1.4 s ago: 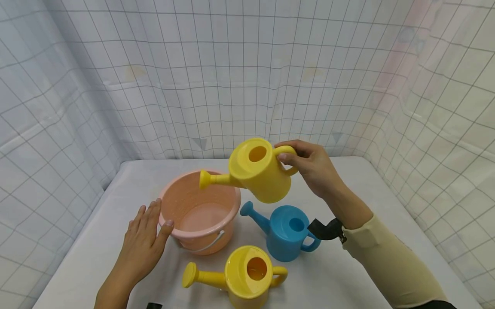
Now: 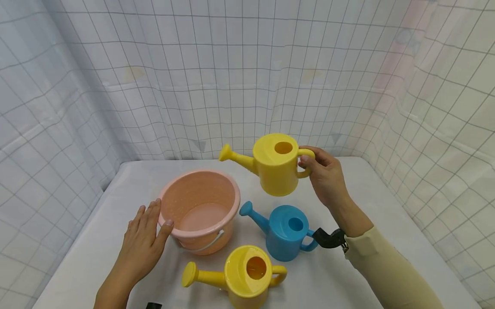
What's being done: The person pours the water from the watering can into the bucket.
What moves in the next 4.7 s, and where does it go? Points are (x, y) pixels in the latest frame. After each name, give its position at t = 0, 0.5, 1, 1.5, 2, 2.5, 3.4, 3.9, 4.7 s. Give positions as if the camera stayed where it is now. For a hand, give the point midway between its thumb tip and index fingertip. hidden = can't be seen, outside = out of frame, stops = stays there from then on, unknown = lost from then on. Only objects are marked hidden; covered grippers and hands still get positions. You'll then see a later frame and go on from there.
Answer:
yellow plastic watering can: (277, 165) (282, 166) (289, 173) (291, 179) (292, 182) (290, 186) (287, 192) stops
right hand: (292, 153) (297, 156) (302, 164) (304, 172) (303, 177) (301, 183) (296, 190) (297, 192) (297, 196)

